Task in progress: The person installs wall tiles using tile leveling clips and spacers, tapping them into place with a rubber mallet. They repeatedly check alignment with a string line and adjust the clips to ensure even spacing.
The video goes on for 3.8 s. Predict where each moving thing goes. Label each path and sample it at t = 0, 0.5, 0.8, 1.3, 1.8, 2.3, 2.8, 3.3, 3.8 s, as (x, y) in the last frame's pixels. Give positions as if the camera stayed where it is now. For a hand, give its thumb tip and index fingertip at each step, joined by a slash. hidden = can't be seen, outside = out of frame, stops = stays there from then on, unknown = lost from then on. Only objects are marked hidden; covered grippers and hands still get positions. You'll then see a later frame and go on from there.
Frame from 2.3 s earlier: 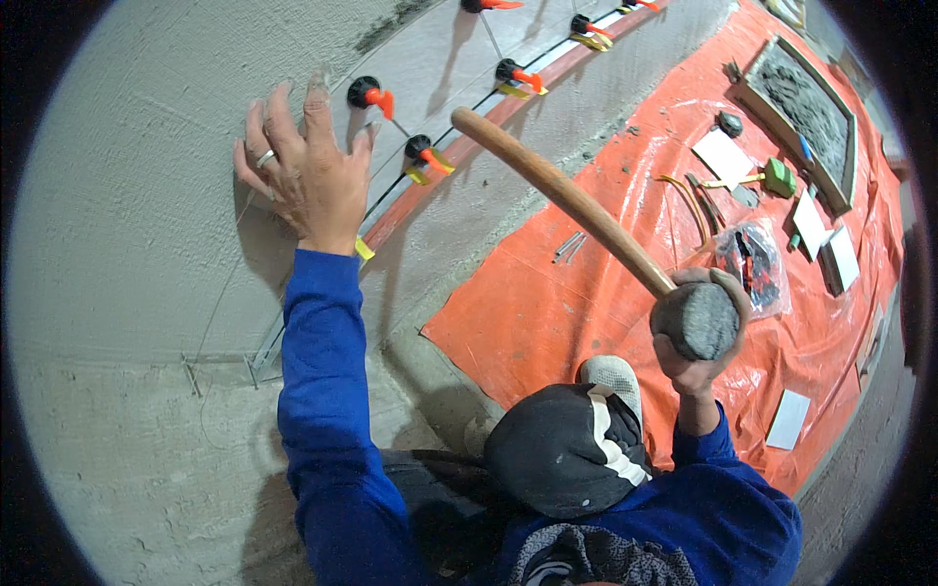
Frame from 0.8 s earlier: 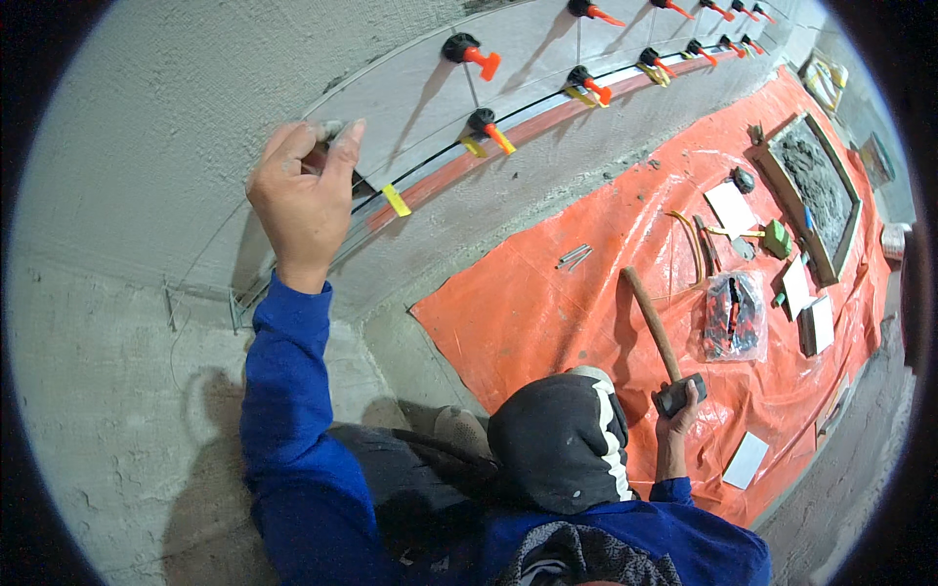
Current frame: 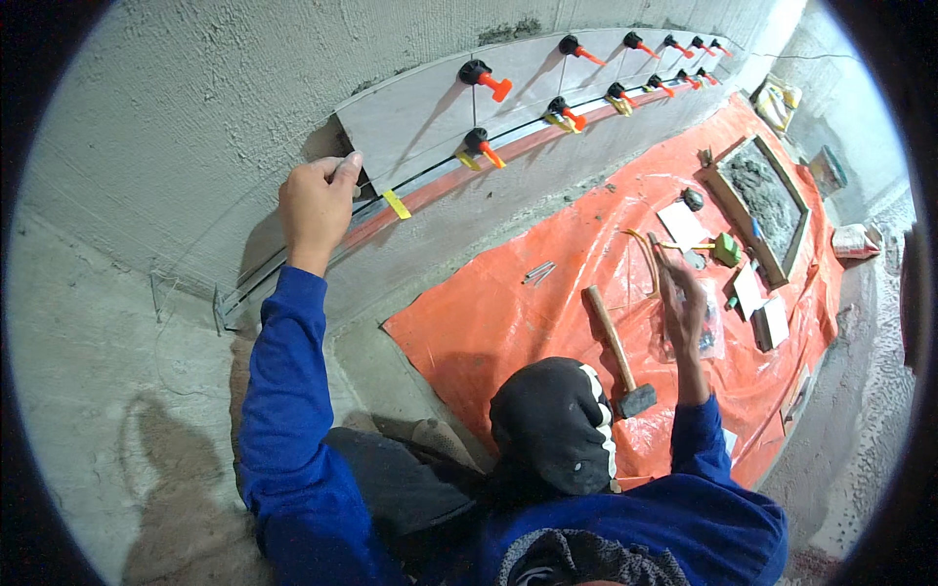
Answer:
left hand: (357, 156)/(350, 182) (354, 129)/(343, 160) (356, 125)/(345, 162) (355, 122)/(348, 159) (356, 122)/(346, 158) (373, 131)/(350, 169) (215, 283)/(205, 298) (224, 319)/(232, 333) (235, 312)/(249, 326)
right hand: (664, 279)/(667, 269) (455, 59)/(459, 40) (451, 62)/(458, 44) (464, 46)/(471, 43) (462, 49)/(468, 44) (513, 109)/(528, 96) (526, 286)/(525, 282) (491, 244)/(484, 238) (429, 303)/(421, 299)

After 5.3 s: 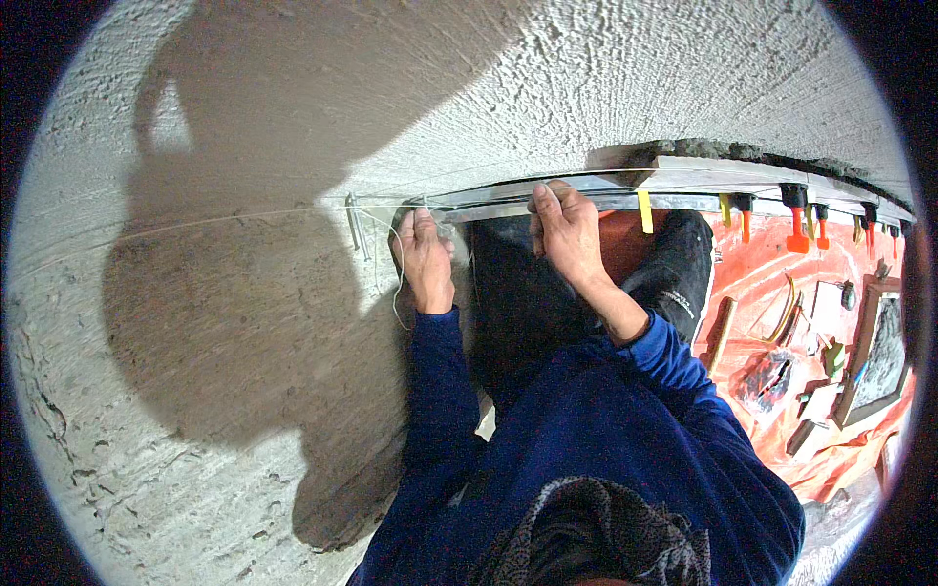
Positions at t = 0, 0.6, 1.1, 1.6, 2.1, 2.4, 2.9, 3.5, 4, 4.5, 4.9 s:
left hand: (420, 207)/(436, 220) (420, 211)/(433, 227) (418, 210)/(433, 225) (418, 208)/(432, 226) (420, 209)/(435, 225) (419, 208)/(434, 227) (422, 209)/(433, 213) (431, 194)/(441, 197) (434, 191)/(426, 186) (464, 293)/(457, 276) (278, 310)/(244, 258)
right hand: (537, 188)/(530, 212) (536, 187)/(532, 211) (537, 190)/(532, 215) (536, 186)/(531, 212) (539, 185)/(530, 209) (537, 188)/(527, 213) (538, 289)/(538, 287) (607, 291)/(612, 293) (609, 290)/(612, 287) (592, 286)/(594, 283) (585, 282)/(583, 280)

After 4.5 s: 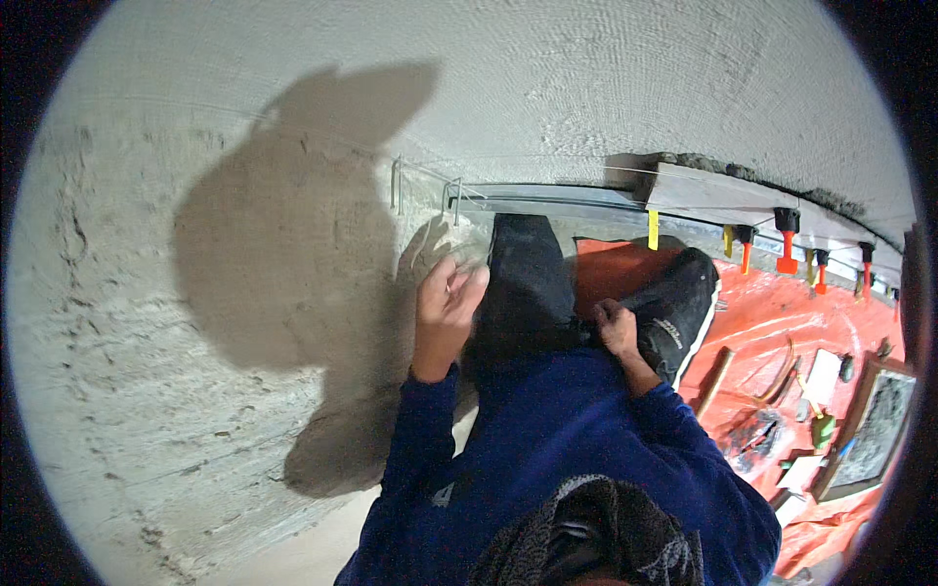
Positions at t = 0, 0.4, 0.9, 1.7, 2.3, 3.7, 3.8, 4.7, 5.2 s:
left hand: (478, 270)/(474, 256) (322, 214)/(301, 175) (321, 192)/(310, 146) (482, 250)/(475, 245) (456, 209)/(455, 203) (467, 194)/(472, 203) (466, 192)/(472, 199) (462, 190)/(469, 197) (452, 188)/(459, 199)
right hand: (597, 309)/(599, 308) (592, 304)/(590, 303) (591, 304)/(590, 299) (597, 307)/(598, 305) (584, 238)/(576, 230) (609, 209)/(599, 219) (610, 206)/(598, 214) (606, 213)/(599, 211) (571, 276)/(566, 268)

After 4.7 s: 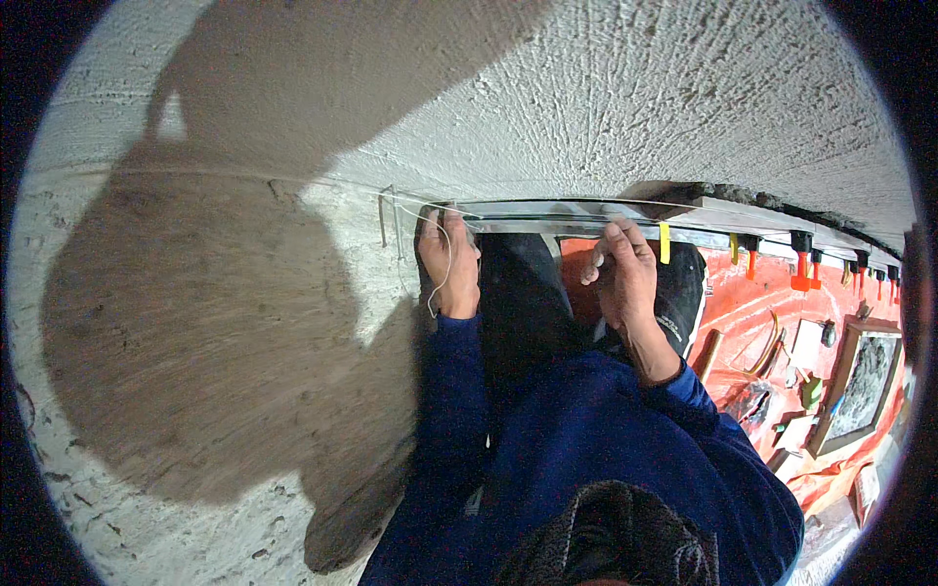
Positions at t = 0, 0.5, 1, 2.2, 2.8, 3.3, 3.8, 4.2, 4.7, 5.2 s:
left hand: (451, 207)/(458, 213) (439, 206)/(446, 216) (427, 210)/(430, 217) (428, 218)/(427, 231) (431, 206)/(428, 210) (435, 210)/(438, 219) (442, 206)/(443, 204) (449, 204)/(453, 208) (453, 200)/(459, 209) (456, 194)/(464, 205)
right hand: (615, 226)/(605, 222) (572, 288)/(566, 280) (575, 290)/(573, 282) (570, 293)/(567, 287) (569, 289)/(566, 283) (573, 290)/(571, 283) (584, 292)/(583, 288) (591, 295)/(591, 290) (596, 299)/(598, 293) (598, 301)/(600, 295)

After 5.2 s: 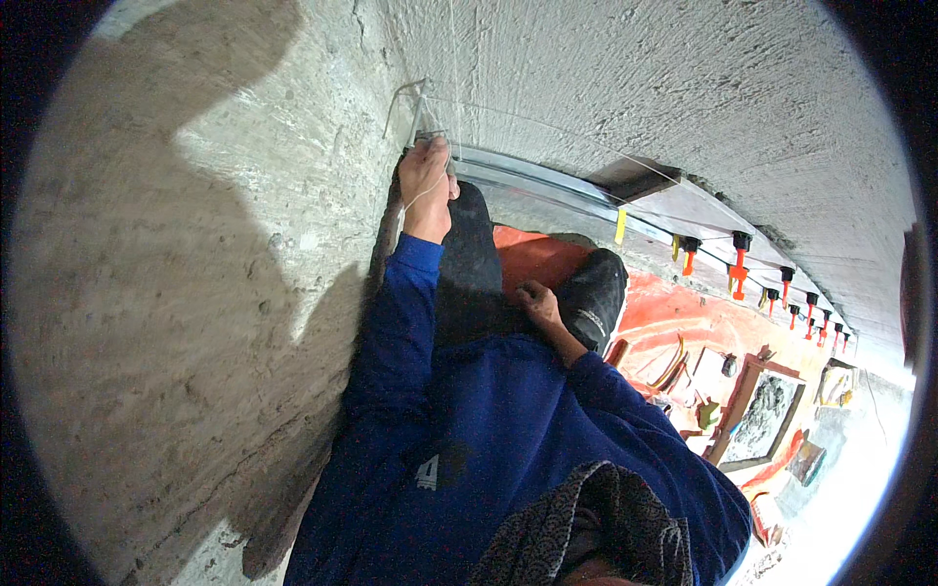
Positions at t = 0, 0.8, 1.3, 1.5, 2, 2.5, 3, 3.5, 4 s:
wooden-handled mallet: (616, 356) (616, 356) (616, 356) (616, 356) (616, 356) (616, 356) (616, 356) (599, 397) (651, 410)
left hand: (441, 136)/(444, 148) (427, 147)/(425, 152) (409, 152)/(406, 153) (400, 153)/(398, 153) (429, 187)/(428, 191) (562, 234)/(552, 239) (611, 191)/(619, 172) (632, 282)/(650, 263) (663, 240)/(686, 239)
right hand: (519, 292)/(521, 288) (509, 288)/(508, 284) (499, 285)/(497, 281) (499, 284)/(497, 281) (513, 283)/(512, 278) (640, 354)/(637, 347) (579, 419)/(594, 423) (568, 418)/(568, 423) (612, 444)/(611, 437)

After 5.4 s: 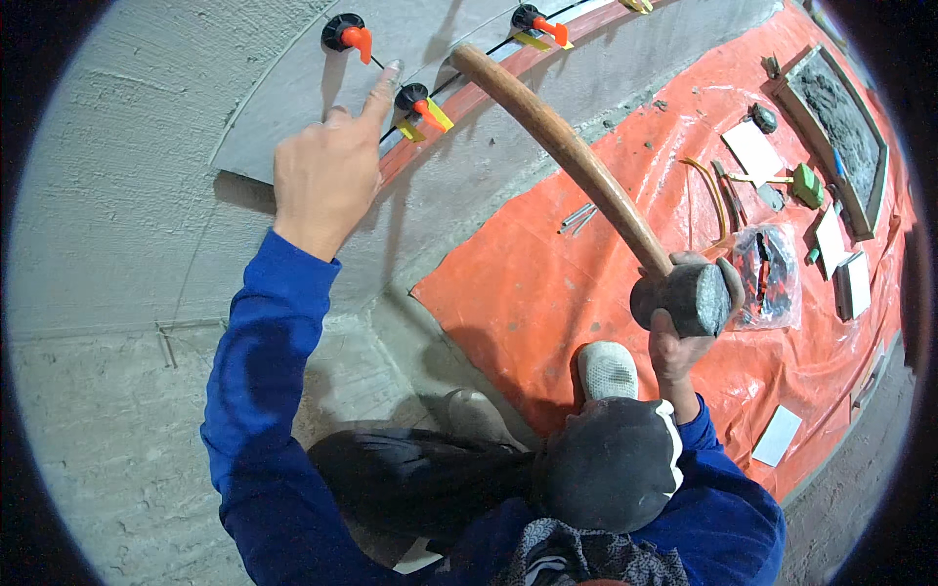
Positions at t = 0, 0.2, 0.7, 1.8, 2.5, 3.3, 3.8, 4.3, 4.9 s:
wooden-handled mallet: (616, 205) (619, 209) (616, 204) (619, 173) (652, 213) (669, 149) (686, 143) (682, 137) (671, 135)
left hand: (352, 137)/(388, 74) (356, 133)/(390, 67) (355, 135)/(388, 67) (299, 209)/(276, 206) (349, 200)/(342, 186) (494, 22)/outside (493, 20)/(511, 1) stops
right hand: (653, 312)/(720, 260) (655, 313)/(726, 262) (649, 309)/(718, 257) (671, 300)/(734, 245) (690, 324)/(756, 272) (708, 234)/(747, 203) (717, 226)/(761, 204) (724, 229)/(760, 206) (713, 222)/(746, 199)

